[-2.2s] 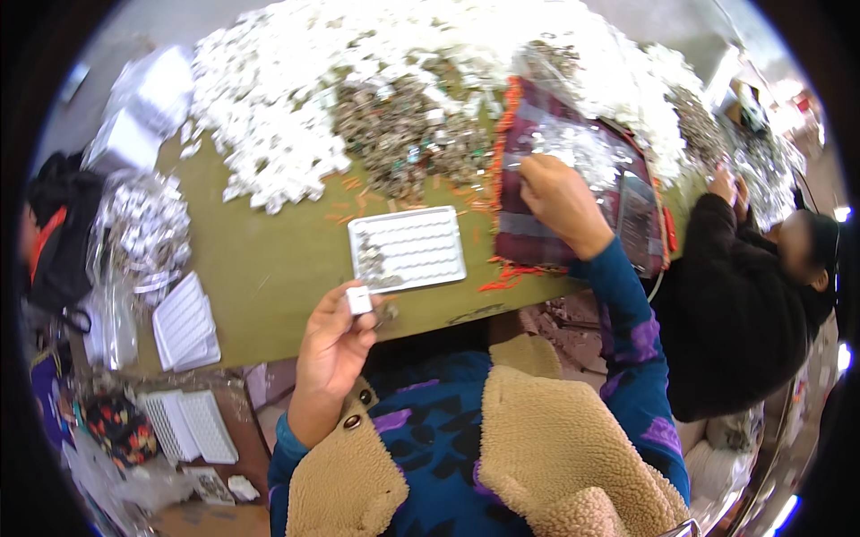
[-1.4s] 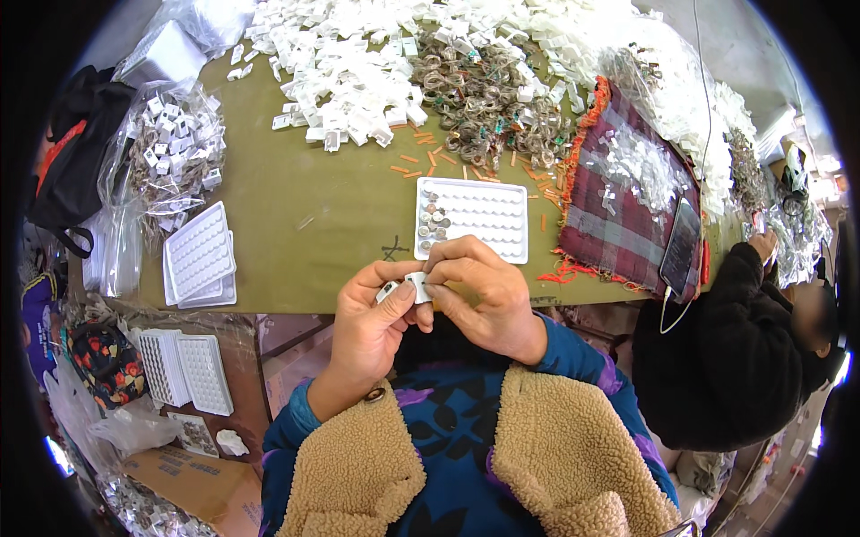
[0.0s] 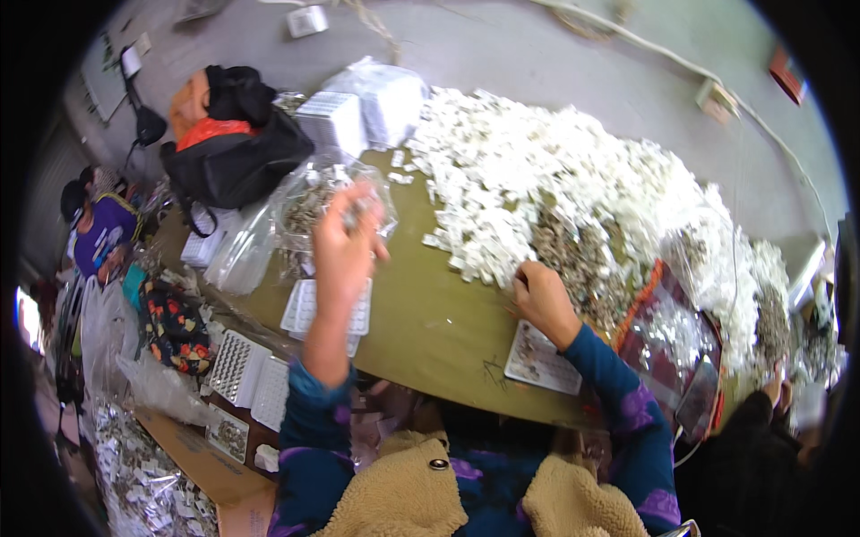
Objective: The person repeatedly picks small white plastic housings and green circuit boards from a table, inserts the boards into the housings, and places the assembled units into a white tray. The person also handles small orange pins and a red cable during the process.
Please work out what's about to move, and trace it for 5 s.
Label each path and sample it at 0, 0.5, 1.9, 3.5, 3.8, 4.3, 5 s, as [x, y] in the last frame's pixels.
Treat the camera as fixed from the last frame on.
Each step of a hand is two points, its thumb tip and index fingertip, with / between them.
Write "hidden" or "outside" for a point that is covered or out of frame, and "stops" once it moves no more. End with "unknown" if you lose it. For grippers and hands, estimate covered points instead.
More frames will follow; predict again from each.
white hinged plastic housing: hidden [511, 357] [490, 329] [493, 395] [488, 373] [490, 375] [478, 364]
coiled wire with green circuit board: hidden hidden hidden [531, 369] [526, 384] [508, 389] [502, 378]
left hand: [380, 205]/[373, 195] [517, 370]/[519, 359] [486, 340]/[497, 343] [500, 406]/[500, 388] [491, 385]/[496, 372] [489, 383]/[497, 374] [490, 375]/[489, 364]
right hand: [517, 280]/[520, 281] [518, 366]/[517, 366] [585, 239]/[587, 241] [535, 374]/[537, 369] [535, 386]/[534, 379] [507, 390]/[504, 388] [509, 390]/[507, 374]

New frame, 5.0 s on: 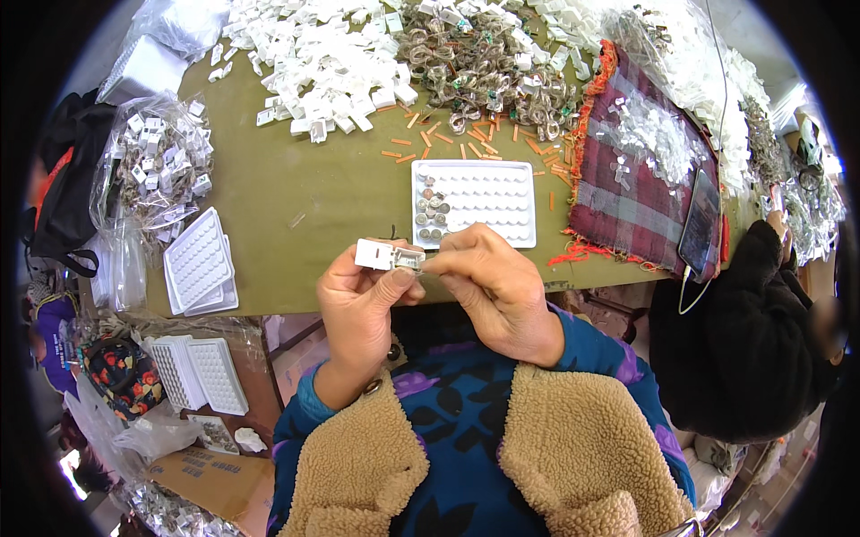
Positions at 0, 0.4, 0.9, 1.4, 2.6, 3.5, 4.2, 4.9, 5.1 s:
white hinged plastic housing: [387, 256] [399, 283] [370, 258] [388, 264] [355, 238] [401, 242] [413, 249] [424, 244] [423, 239]
coiled wire with green circuit board: [427, 267] [472, 290] [457, 276] [460, 282] [404, 261] [439, 269] [444, 277] hidden hidden
left hand: [409, 268]/[404, 248] [426, 288]/[411, 270] [381, 261]/[379, 250] [402, 270]/[395, 261] [347, 250]/[368, 227] [385, 252]/[403, 240] [396, 264]/[412, 250] [407, 265]/[422, 250] [415, 260]/[427, 244]
right hand: [446, 278]/[432, 261] [445, 284]/[450, 272] [471, 264]/[440, 253] [440, 293]/[433, 276] [478, 239]/[482, 230] [481, 244]/[464, 222] [461, 252]/[457, 239] [441, 269]/[433, 249] [446, 266]/[452, 245]

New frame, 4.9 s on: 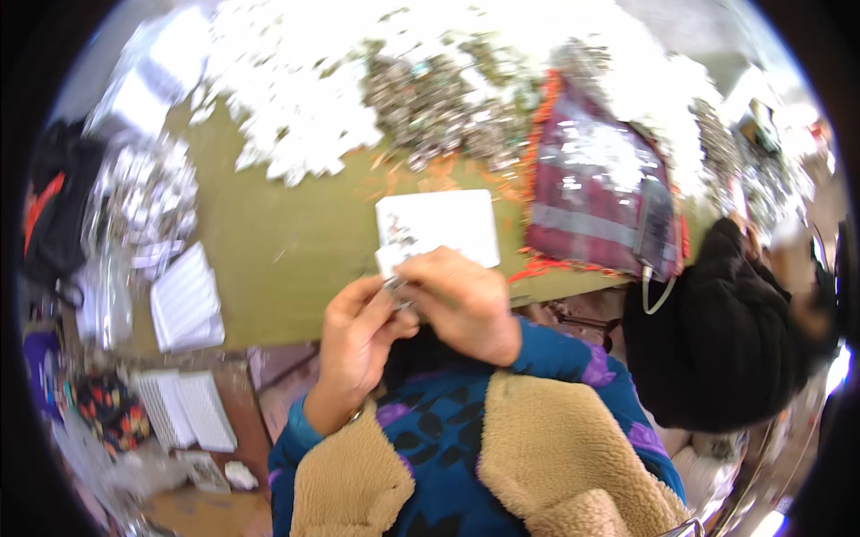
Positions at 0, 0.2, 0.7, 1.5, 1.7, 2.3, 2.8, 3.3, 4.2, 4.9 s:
white hinged plastic housing: [394, 273] [392, 267] [453, 273] [536, 282] [523, 292] [347, 281] [363, 274] [355, 280] [358, 275] [392, 272]
coiled wire with green circuit board: hidden hidden hidden [551, 327] [543, 332] [392, 317] [406, 290] [398, 304] [401, 298] hidden
left hand: [379, 293]/[392, 279] [387, 287]/[397, 272] [452, 257]/[459, 255] [535, 291]/[537, 287] [520, 303]/[524, 295] [340, 291]/[357, 277] [353, 283]/[371, 268] [351, 287]/[364, 275] [352, 283]/[368, 272] [382, 293]/[392, 280]
right hand: [410, 292]/[401, 274] [414, 289]/[418, 269] [493, 288]/[499, 262] [646, 249]/[682, 225] [590, 266]/[613, 230] [435, 272]/[432, 260] [432, 267]/[429, 255] [430, 269]/[406, 253] [428, 247]/[410, 230] [404, 292]/[402, 277]

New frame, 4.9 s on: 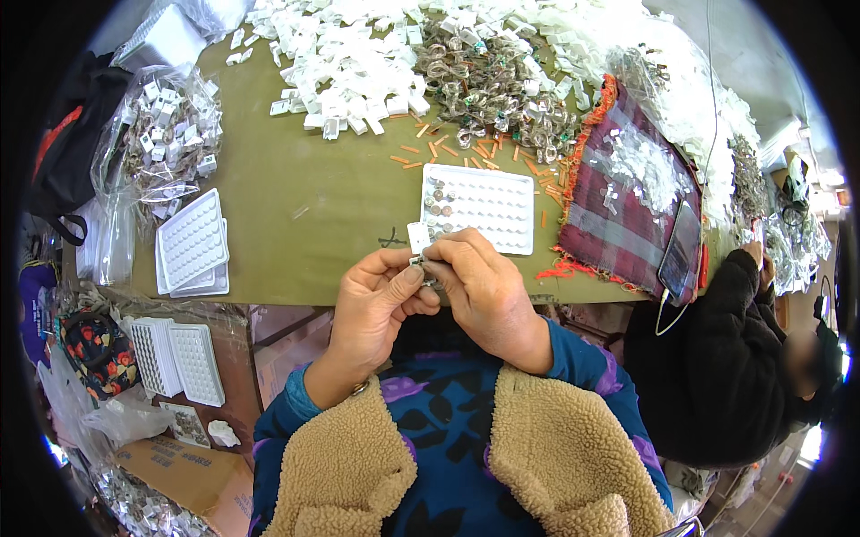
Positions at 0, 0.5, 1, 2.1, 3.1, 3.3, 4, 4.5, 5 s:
white hinged plastic housing: [421, 247] [399, 254] [429, 297] [507, 300] [433, 296] [437, 296] hidden hidden hidden
coiled wire with green circuit board: hidden hidden [442, 337] [523, 316] hidden hidden hidden hidden hidden
white hinged plastic housing: hidden hidden hidden hidden hidden hidden hidden [381, 207] [356, 222]
small white plastic housing: hidden hidden hidden hidden hidden hidden hidden [358, 241] [337, 240]
left hand: [406, 267]/[419, 255] [394, 276]/[409, 263] [412, 297]/[426, 292] [503, 292]/[508, 285] [416, 291]/[436, 277] [425, 294]/[438, 280] [350, 240]/[362, 260] [374, 225]/[386, 217] [352, 225]/[368, 216]
right hand: [431, 270]/[433, 255] [410, 310]/[407, 277] [421, 294]/[427, 280] [599, 208]/[602, 204] [456, 292]/[460, 284] [460, 295]/[461, 289] [423, 121]/[437, 113] [419, 223]/[417, 208] [447, 149]/[439, 141]

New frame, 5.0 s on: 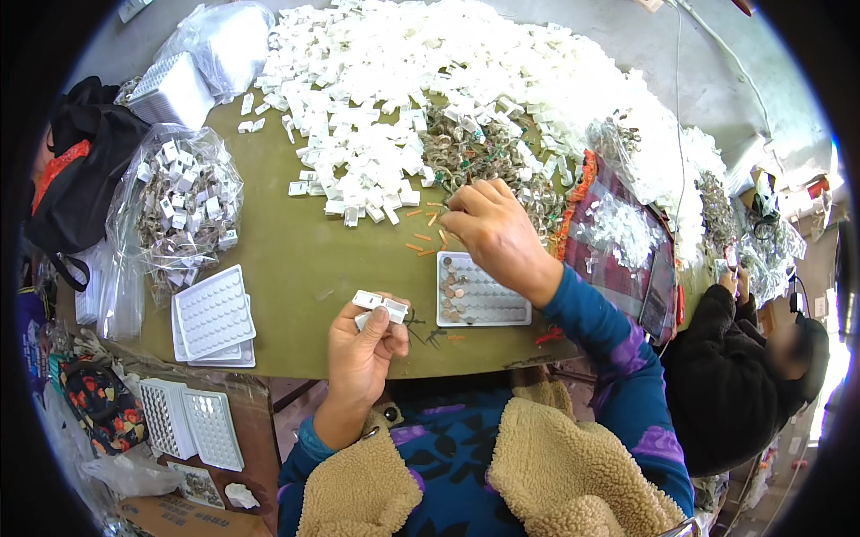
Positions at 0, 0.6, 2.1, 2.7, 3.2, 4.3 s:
white hinged plastic housing: [380, 305] [380, 304] [411, 340] [410, 365] [418, 370] [440, 348]
coiled wire with green circuit board: hidden [501, 110] [436, 356] [470, 369] [452, 369] hidden
small white plastic housing: [363, 321] [362, 319] [395, 356] hidden hidden [407, 372]
left hand: [378, 307]/[389, 299] [376, 306]/[386, 293] [420, 353]/[412, 338] [434, 373]/[414, 356] [435, 380]/[424, 362] [440, 367]/[440, 360]
right hand: [456, 237]/[450, 231] [507, 119]/[504, 118] [434, 370]/[438, 351] [449, 371]/[453, 362] [448, 373]/[447, 370] [451, 364]/[448, 339]

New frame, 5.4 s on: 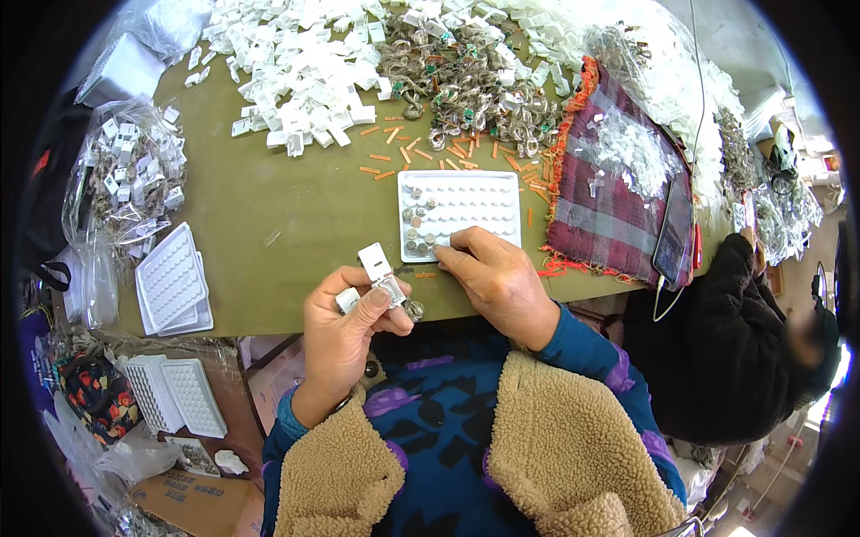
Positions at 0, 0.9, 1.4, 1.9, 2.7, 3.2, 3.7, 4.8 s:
white hinged plastic housing: [380, 273] [375, 269] [405, 282] [392, 280] [386, 267] [404, 290] [399, 303] [458, 303]
coiled wire with green circuit board: [413, 310] [410, 309] hidden hidden [427, 300] [429, 341] [428, 349] [474, 334]
small white plastic housing: [348, 299] [345, 299] [369, 319] [361, 317] [355, 294] [376, 324] [369, 326] hidden
left hand: [379, 284]/[385, 280] [368, 285]/[380, 270] [387, 306]/[400, 288] [388, 301]/[400, 291] [377, 284]/[392, 268] [394, 312]/[409, 299] [404, 319]/[408, 310] [445, 291]/[452, 289]
right hand: [457, 267]/[443, 252] [474, 243]/[465, 233] [430, 314]/[409, 302] [425, 320]/[408, 297] [443, 259]/[438, 246] [422, 323]/[409, 313] [419, 296]/[409, 270] [594, 212]/[595, 203]

